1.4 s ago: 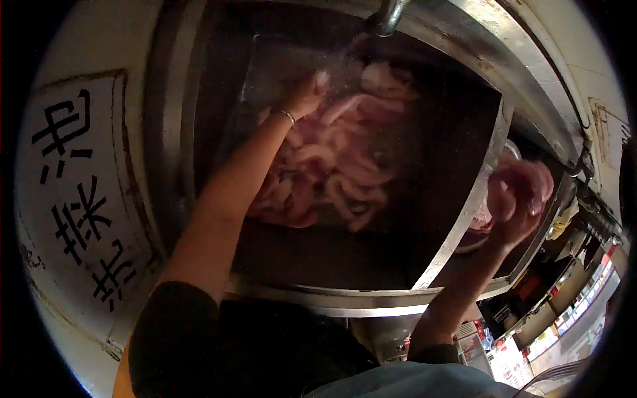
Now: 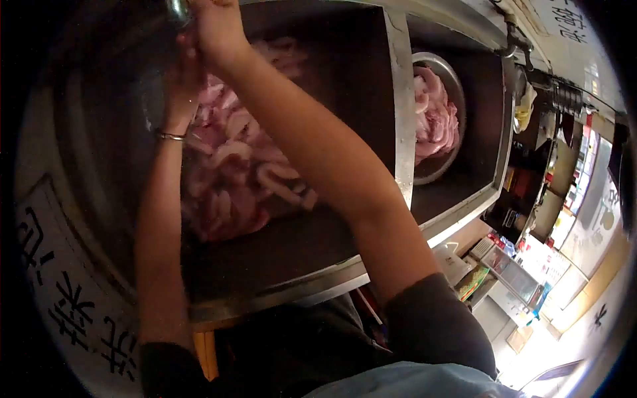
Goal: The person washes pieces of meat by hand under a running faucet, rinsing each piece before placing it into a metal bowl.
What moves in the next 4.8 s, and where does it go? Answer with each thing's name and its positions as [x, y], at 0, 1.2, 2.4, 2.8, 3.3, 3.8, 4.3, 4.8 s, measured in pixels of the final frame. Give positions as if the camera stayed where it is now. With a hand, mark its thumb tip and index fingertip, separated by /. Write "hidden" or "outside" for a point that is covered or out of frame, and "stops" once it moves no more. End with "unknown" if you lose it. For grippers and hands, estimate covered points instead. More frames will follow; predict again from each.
long fatty pork strip: [195, 42] [195, 31] [244, 5] [215, 58] [252, 17] [202, 33] [218, 19] [344, 24]
left hand: [200, 49]/[197, 40] [203, 48]/[208, 35] [194, 41]/[193, 19] [202, 40]/[201, 23] [205, 43]/[205, 38] [205, 49]/[200, 30] [208, 30]/[207, 21] [193, 63]/[190, 61]
right hand: outside/[182, 6] [198, 27]/[210, 16] outside [213, 40]/[218, 26] outside [196, 41]/[197, 24] outside [386, 14]/[369, 7]

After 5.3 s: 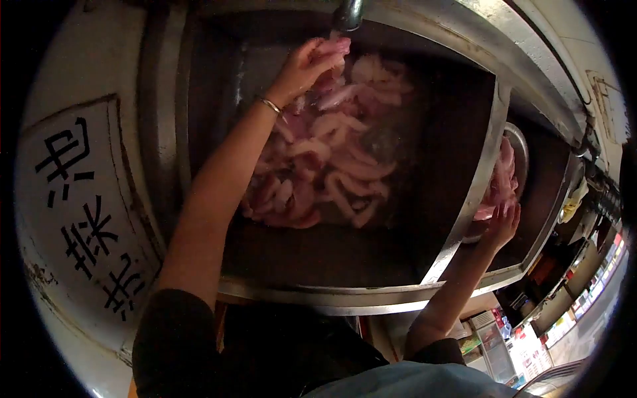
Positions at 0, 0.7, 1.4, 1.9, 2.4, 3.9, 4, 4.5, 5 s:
short pork slice with white fat edge: [333, 52] [325, 54] [354, 67] [355, 47] [325, 51] [507, 202] stops
broad pink pork slab: hidden hidden hidden hidden hidden [345, 94] [349, 87] [312, 32] [314, 12]
left hand: [334, 56]/[332, 46] [269, 12]/[281, 13] [310, 37]/[326, 37] [281, 26]/[295, 30] [314, 40]/[318, 27] [345, 96]/[343, 85] [344, 87]/[343, 77] [297, 31]/[300, 23] [315, 43]/[332, 37]
right hand: [514, 207]/[518, 198] [323, 57]/[321, 55] [334, 37]/[328, 37] [376, 46]/[361, 30] [334, 32]/[334, 22] [549, 213]/[548, 196] [532, 187]/[536, 175] [318, 51]/[318, 36] [324, 24]/[330, 17]

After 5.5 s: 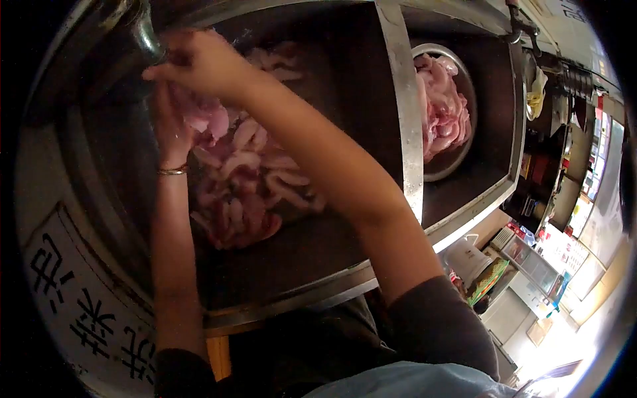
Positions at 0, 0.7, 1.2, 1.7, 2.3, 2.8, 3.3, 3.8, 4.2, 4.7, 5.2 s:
broad pink pork slab: [201, 107] [202, 56] [180, 109] [198, 69] [192, 81] [175, 81] [194, 74] [169, 89] [183, 74] [176, 83] [168, 74]
left hand: [185, 91]/[174, 70] [176, 69]/[187, 64] [147, 80]/[171, 69] [180, 81]/[185, 72] [175, 53]/[177, 34] [162, 90]/[176, 72] [191, 81]/[197, 67] [159, 89]/[167, 70] [164, 59]/[174, 46] [149, 53]/[168, 57] [149, 76]/[163, 57]
right hand: [154, 68]/[167, 54] outside/[222, 6] [156, 71]/[160, 50] [227, 12]/[224, 16] [186, 74]/[194, 57] [164, 69]/[167, 58] [201, 68]/[203, 59] [156, 66]/[164, 71] [184, 29]/[181, 42] [178, 86]/[177, 57] [163, 43]/[165, 43]

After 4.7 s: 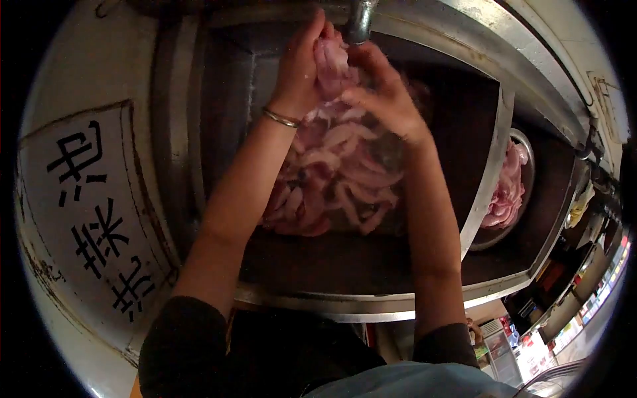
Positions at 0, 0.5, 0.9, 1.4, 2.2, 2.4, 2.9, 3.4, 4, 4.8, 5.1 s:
broad pink pork slab: [334, 68] [327, 55] [332, 69] [342, 69] [335, 75] [329, 73] [339, 65] [344, 48] [410, 43] [520, 206] [520, 206]
small dark red meat piece: hidden hidden hidden hidden hidden hidden hidden hidden hidden [339, 76] [368, 69]
left hand: [315, 22]/[332, 38] [309, 44]/[323, 34] [301, 32]/[325, 33] [327, 25]/[343, 33] [313, 45]/[324, 48] [321, 37]/[337, 35] [336, 41]/[348, 37] [346, 47]/[342, 40] [324, 61]/[330, 74] [344, 77]/[341, 79] [377, 50]/[376, 64]
right hand: [346, 75]/[349, 46] [349, 27]/[344, 26] [348, 31]/[350, 18] [344, 27]/[337, 16] [359, 38]/[342, 48] [336, 45]/[329, 47] [332, 76]/[345, 40] [357, 35]/[353, 21] [464, 9]/outside [537, 229]/[535, 218] [449, 157]/[461, 139]

